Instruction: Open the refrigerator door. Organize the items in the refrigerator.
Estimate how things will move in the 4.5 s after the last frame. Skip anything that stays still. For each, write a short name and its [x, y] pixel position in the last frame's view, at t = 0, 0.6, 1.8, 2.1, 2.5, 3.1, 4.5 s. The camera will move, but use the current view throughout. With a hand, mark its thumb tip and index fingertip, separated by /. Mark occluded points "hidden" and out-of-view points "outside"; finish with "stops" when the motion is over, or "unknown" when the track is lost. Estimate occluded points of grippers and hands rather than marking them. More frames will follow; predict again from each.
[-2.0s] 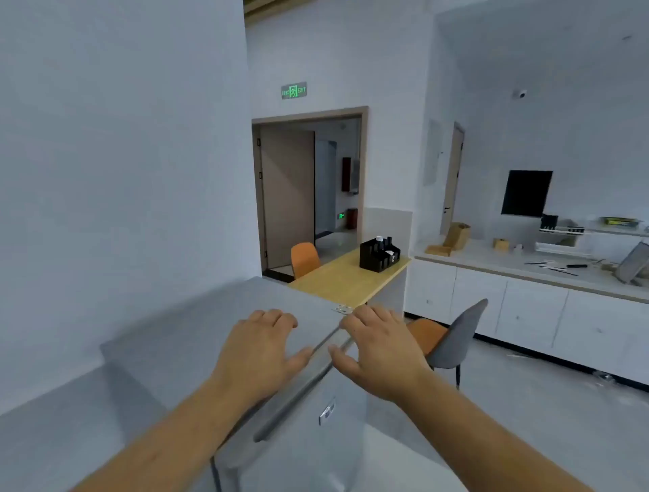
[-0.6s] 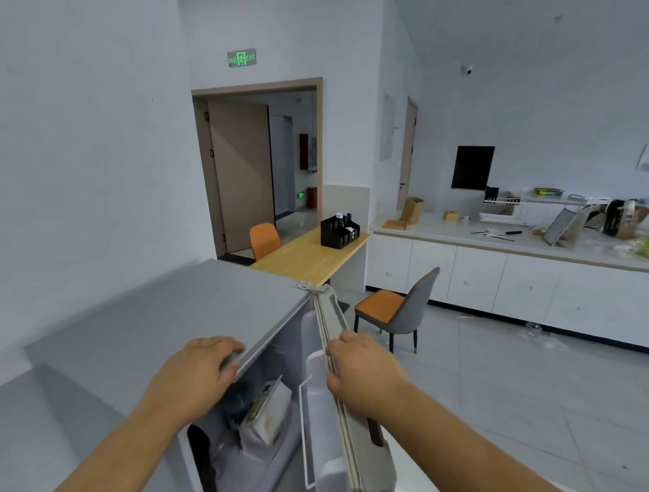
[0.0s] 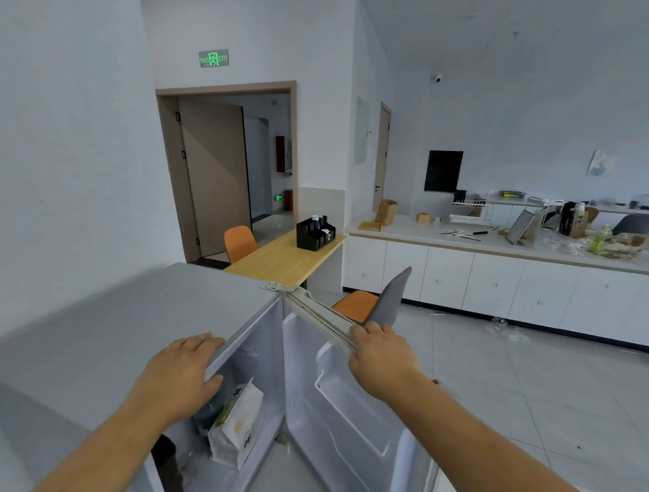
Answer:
gray mini refrigerator door: [352, 398] [373, 394] [337, 354] stops
white food bag with yellow label: [237, 426] [237, 426] [232, 415] [240, 405] [245, 389] [237, 389] [238, 390]
left hand: [222, 373]/[222, 334] [221, 378]/[217, 337] [229, 430]/[211, 433] [258, 429]/[252, 436] [269, 415]/[259, 406] [201, 404]/[203, 402] [209, 462]/[206, 444]
right hand: [357, 348]/[355, 336] [402, 354]/[386, 318] [223, 402]/[234, 412] [242, 399]/[243, 400] [251, 377]/[249, 373] [235, 387]/[227, 379] [210, 440]/[211, 451]

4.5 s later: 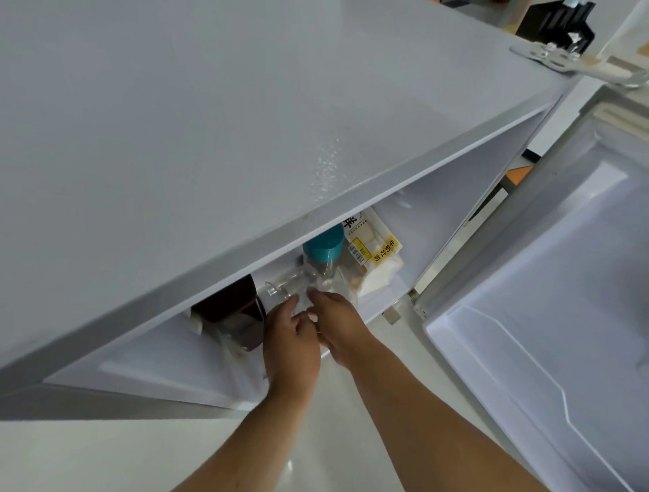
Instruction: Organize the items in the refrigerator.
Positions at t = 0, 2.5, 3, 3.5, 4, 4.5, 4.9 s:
dark brown lidded container: [233, 304] [275, 289] [296, 279] stops
dark brown lidded container: [237, 323] [237, 323] [230, 318] [256, 297] [261, 303] stops
small clear plastic cup: [335, 290] [327, 298] [327, 298] [327, 298] [332, 299] [391, 309] [412, 320]
small clear plastic cup: [291, 286] hidden [330, 282] [330, 282] [339, 287] [347, 290] [353, 286]
right hand: [309, 289]/[306, 299] [288, 330]/[264, 299] [270, 320]/[247, 288] [258, 333]/[246, 302] [326, 305]/[334, 267] [375, 318]/[384, 283] [393, 330]/[404, 297]

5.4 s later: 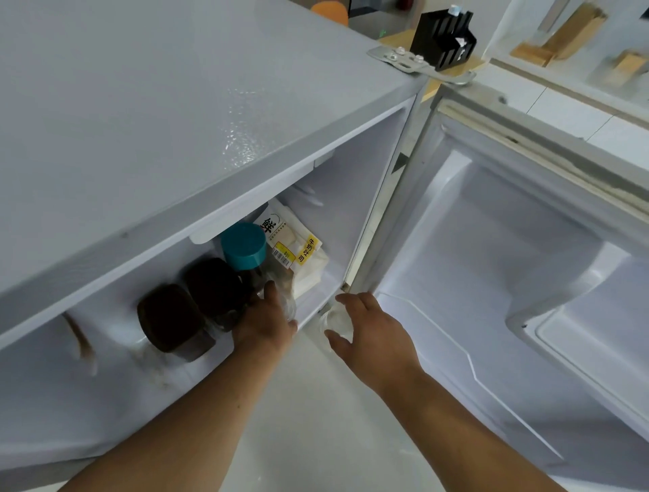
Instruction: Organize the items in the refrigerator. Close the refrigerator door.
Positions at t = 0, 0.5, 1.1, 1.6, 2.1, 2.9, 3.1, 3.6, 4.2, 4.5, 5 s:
gray mini refrigerator door: [517, 279] [517, 279] [517, 279] [517, 279] [517, 279] [517, 279] [517, 279] [517, 279] [466, 306] [463, 318] [325, 321]
small clear plastic cup: [337, 325] [383, 399] outside outside outside hidden hidden hidden hidden hidden hidden
small clear plastic cup: [279, 297] [290, 395] outside outside outside hidden hidden hidden hidden hidden hidden
left hand: [296, 319]/[272, 287] [309, 395]/[285, 334] outside outside outside/[31, 483] outside outside unknown
right hand: [329, 331]/[339, 297] [358, 388]/[372, 341] outside outside outside outside outside/[260, 478] unknown

